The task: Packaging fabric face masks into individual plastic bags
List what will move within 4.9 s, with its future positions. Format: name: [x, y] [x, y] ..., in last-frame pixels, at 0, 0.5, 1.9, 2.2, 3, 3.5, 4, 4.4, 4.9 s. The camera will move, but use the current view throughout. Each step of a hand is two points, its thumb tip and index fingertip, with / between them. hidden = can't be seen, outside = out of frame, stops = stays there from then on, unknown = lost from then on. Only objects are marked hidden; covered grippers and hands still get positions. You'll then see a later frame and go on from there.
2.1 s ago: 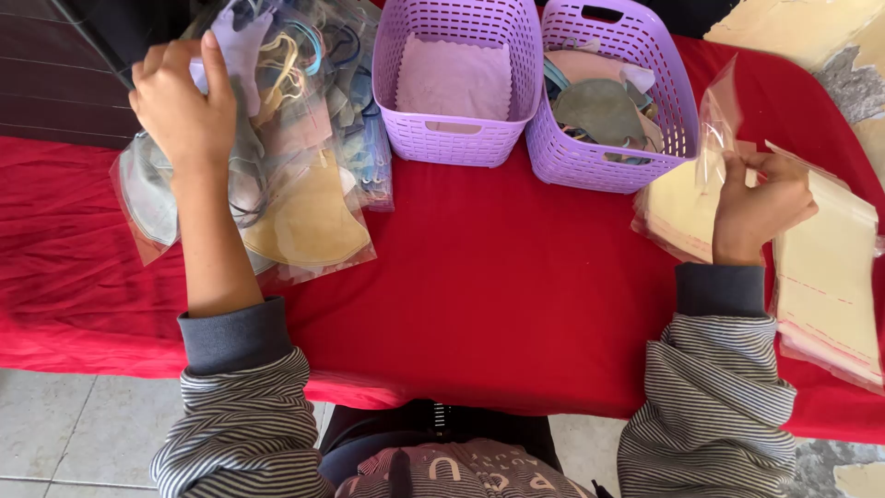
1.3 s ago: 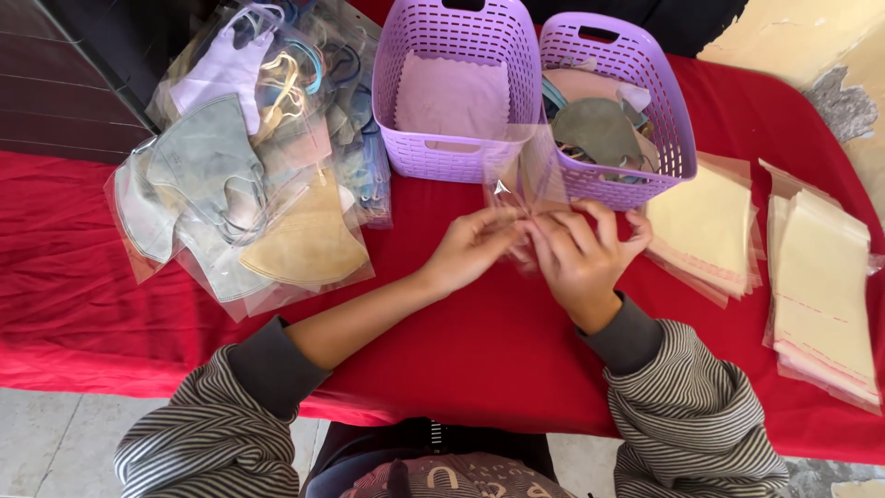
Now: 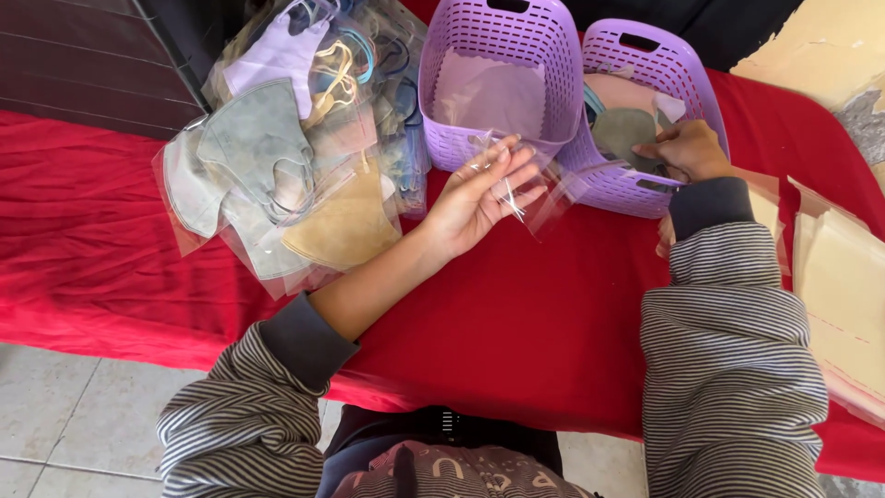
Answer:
grey fabric face mask: [625, 136] [640, 130] [566, 213] [566, 218] [560, 213] [565, 206] [560, 189] [385, 79] [298, 88]
clear plastic bag: [526, 152] [529, 175] [548, 197] [554, 201] [566, 216] [566, 215] [563, 209] [392, 91] [299, 97]
left hand: [507, 155]/[519, 138] [516, 181]/[521, 169] [528, 209]/[530, 197] [537, 231]/[546, 213] [540, 231]/[540, 219] [538, 240]/[543, 227] [514, 209]/[515, 202] [323, 90]/[321, 45] [280, 79]/[270, 83]
right hand: [632, 151]/[653, 140] [655, 133]/[675, 117] [590, 222]/[604, 227] [593, 215]/[611, 221] [577, 217]/[584, 222] [568, 220]/[582, 222] [585, 219]/[579, 213] [679, 198]/[670, 197] [702, 232]/[715, 230]

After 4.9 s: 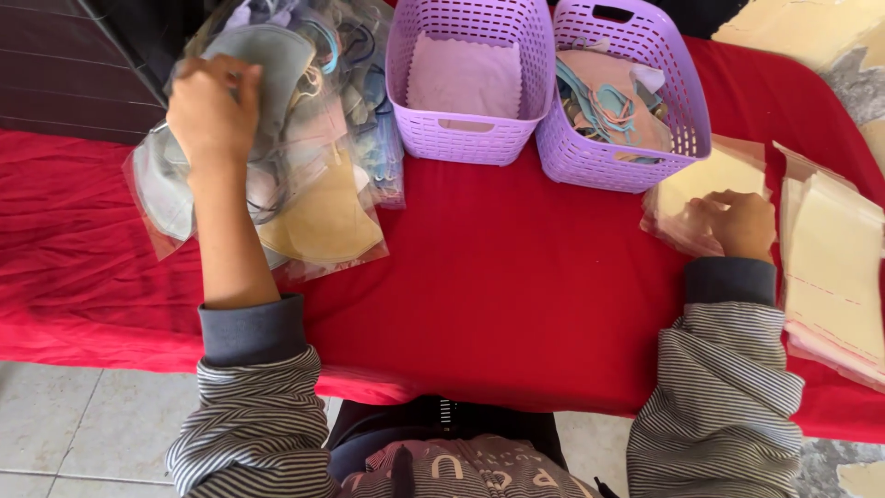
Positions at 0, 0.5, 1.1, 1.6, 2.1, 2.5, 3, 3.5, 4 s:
grey fabric face mask: [265, 72] [260, 67] [236, 73] stops
pink fabric face mask: [610, 89] [610, 89] [610, 89] [610, 89] [610, 89] [610, 89] [616, 85] [611, 76] [596, 114]
clear plastic bag: [265, 80] [260, 75] [236, 81] stops
clear plastic bag: [705, 196] [697, 196] [746, 140] [568, 174] [525, 155] [513, 137] [509, 138] [510, 140] [495, 131]
left hand: [253, 68]/[244, 73] [262, 53]/[240, 72] [249, 28]/[240, 33] [539, 246]/[523, 187] [497, 180]/[506, 176] [483, 173]/[494, 163] [481, 170]/[490, 162] [483, 166]/[492, 160] [472, 153]/[481, 143]
right hand: [694, 200]/[707, 197] [677, 194]/[695, 199] [732, 163]/[745, 165] [566, 195]/[565, 202] [612, 108]/[619, 109] [596, 97]/[640, 104] [640, 64]/[642, 65] [661, 51]/[664, 57] [659, 141]/[673, 136]

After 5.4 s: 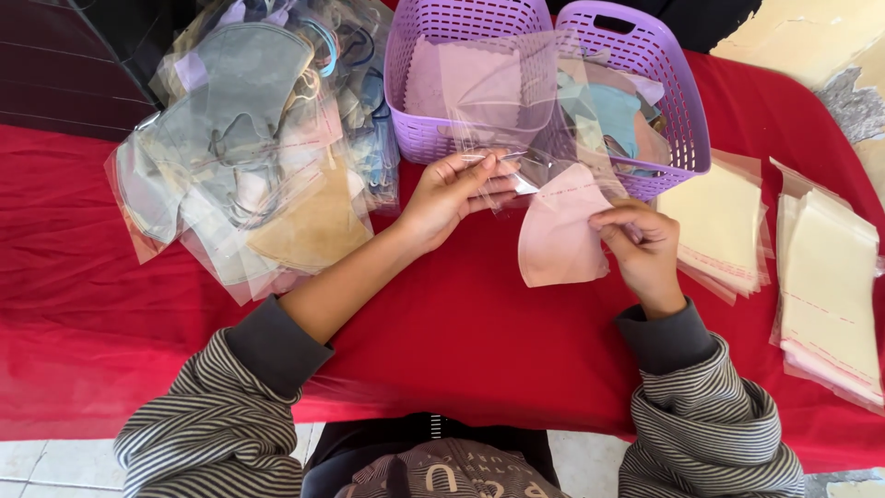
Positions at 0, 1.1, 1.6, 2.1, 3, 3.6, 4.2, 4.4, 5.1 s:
pink fabric face mask: [564, 230] [563, 242] [566, 243] [564, 213] [566, 201] [570, 207] [572, 207] [570, 205] [546, 229]
clear plastic bag: [523, 125] [531, 141] [532, 143] [542, 150] [547, 167] [558, 191] [556, 204] [554, 201] [549, 220]
left hand: [491, 160]/[503, 154] [497, 165]/[511, 161] [496, 167]/[508, 164] [515, 192]/[524, 178] [530, 229]/[537, 212] [545, 260]/[547, 254] [543, 250]/[542, 244] [539, 246]/[542, 237] [518, 221]/[519, 203]
right hand: [592, 222]/[593, 220] [592, 229]/[588, 228] [596, 231]/[593, 230] [592, 214]/[601, 198] [587, 210]/[605, 215] [580, 207]/[594, 200] [568, 210]/[587, 198] [568, 210]/[584, 201] [556, 227]/[563, 210]

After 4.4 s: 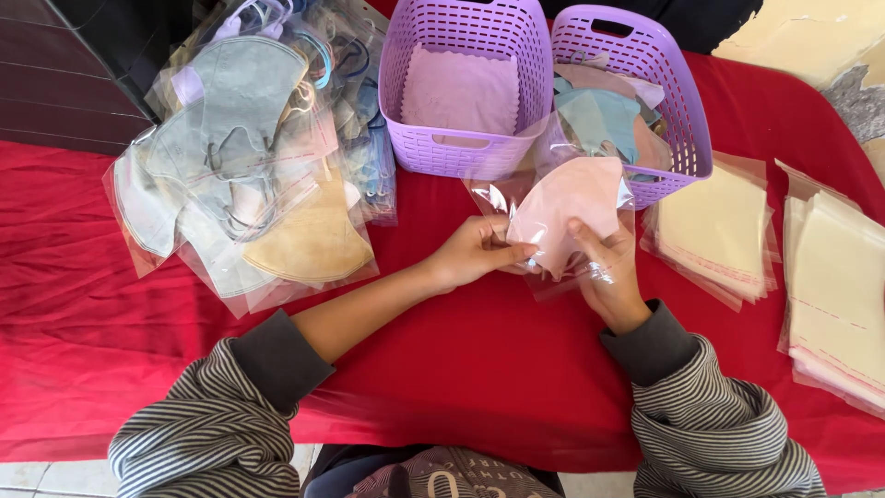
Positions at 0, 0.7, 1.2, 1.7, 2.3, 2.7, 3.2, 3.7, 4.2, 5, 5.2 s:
pink fabric face mask: [564, 213] [541, 236] [537, 235] [533, 219] [340, 91] [234, 125] [242, 128] [204, 140] stops
light blue fabric face mask: [600, 116] [600, 116] [600, 116] [600, 116] [600, 116] [600, 116] [600, 116] [600, 116] [600, 116] [604, 114] [621, 90]
clear plastic bag: [550, 208] [545, 226] [546, 227] [561, 226] [346, 100] [234, 132] [242, 133] [206, 147] stops
clear plastic bag: hidden hidden hidden hidden hidden hidden [704, 210] [806, 155] [531, 216] [531, 158] [510, 143]
left hand: [536, 253]/[539, 244] [514, 228]/[516, 210] [523, 242]/[522, 220] [524, 235]/[521, 207] [303, 106]/[292, 69] [232, 114]/[180, 79] [217, 103]/[211, 102] [172, 6]/[177, 44] [546, 268]/[536, 211] [494, 182]/[484, 143] [485, 178]/[481, 137]
right hand: [565, 216]/[581, 207] [553, 234]/[561, 216] [572, 230]/[562, 234] [532, 245]/[554, 217] [652, 181]/[658, 180] [754, 172]/[748, 183] [687, 200]/[705, 199] [792, 163]/[785, 171] [532, 222]/[535, 218] [625, 120]/[634, 101] [642, 102]/[665, 81]

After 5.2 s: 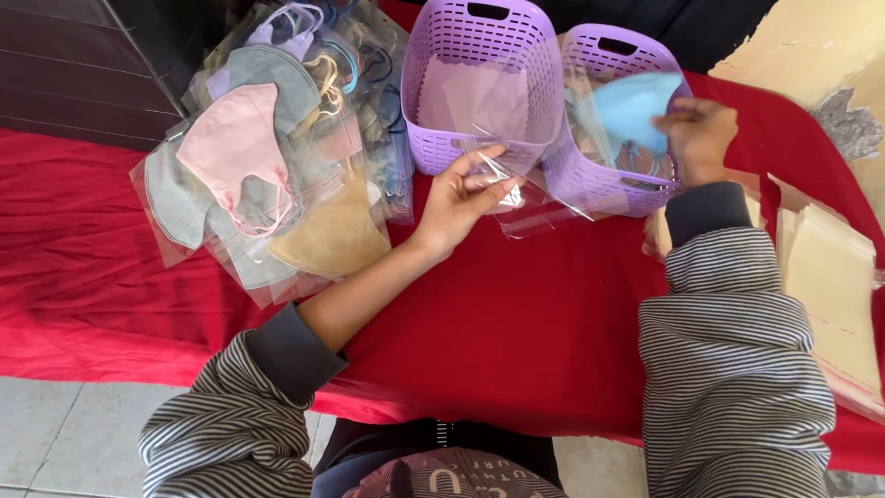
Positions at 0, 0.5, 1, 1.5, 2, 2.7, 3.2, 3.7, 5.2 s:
light blue fabric face mask: [632, 108] [654, 155] [585, 201] [569, 212] [567, 202] [574, 216] [571, 238] [555, 244] [247, 80]
clear plastic bag: [532, 155] [485, 135] [495, 133] [526, 155] [572, 172] [566, 203] [577, 228] [570, 241] [253, 84]
left hand: [508, 187]/[503, 149] [493, 165]/[480, 134] [496, 168]/[484, 143] [513, 186]/[499, 159] [533, 219]/[527, 187] [544, 265]/[549, 248] [524, 230]/[524, 207] [531, 242]/[530, 221] [279, 74]/[267, 84]
right hand: [651, 119]/[673, 101] [666, 178]/[680, 169] [598, 225]/[605, 203] [585, 226]/[592, 204] [597, 220]/[601, 224] [594, 219]/[598, 212] [565, 235]/[582, 207] [564, 249]/[574, 209] [704, 220]/[711, 220]

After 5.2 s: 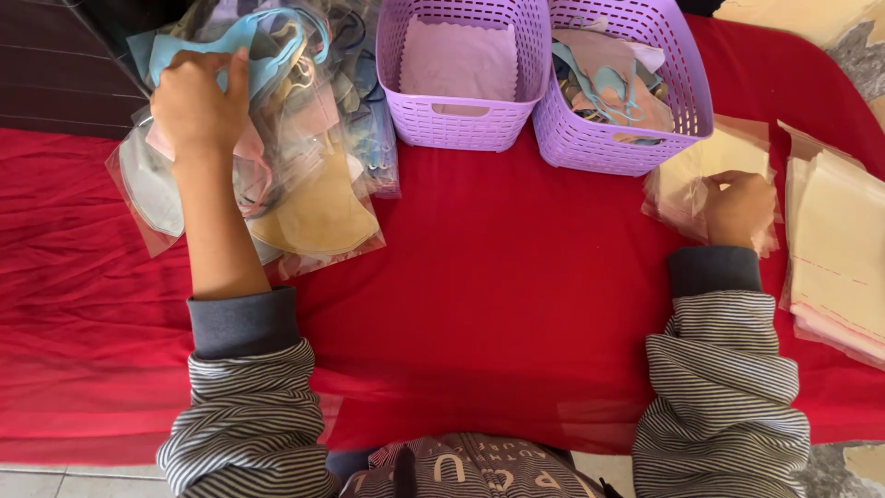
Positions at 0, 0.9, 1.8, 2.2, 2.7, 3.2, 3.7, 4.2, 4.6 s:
light blue fabric face mask: [207, 58] [196, 81] stops
pale lilac fabric face mask: [599, 54] [599, 54] [599, 54] [599, 54] [582, 54] [603, 20] [598, 137] [542, 194] [543, 189]
clear plastic bag: [214, 62] [202, 77] stops
clear plastic bag: [698, 187] [577, 153] [477, 129] [471, 127] [474, 128] [480, 132] [452, 106] [445, 113] [489, 167]
left hand: [240, 50]/[231, 62] [534, 218]/[526, 182] [486, 156]/[495, 146] [486, 152]/[493, 143] [482, 156]/[496, 148] [484, 157]/[497, 146] [456, 131]/[469, 123] [456, 137]/[468, 134] [500, 186]/[505, 171]
right hand: [708, 178]/[715, 178] [572, 171]/[576, 174] [615, 76]/[622, 73] [590, 86]/[593, 66] [598, 63]/[581, 50] [647, 17]/[654, 14] [618, 135]/[637, 123] [555, 187]/[562, 169] [559, 176]/[567, 161]

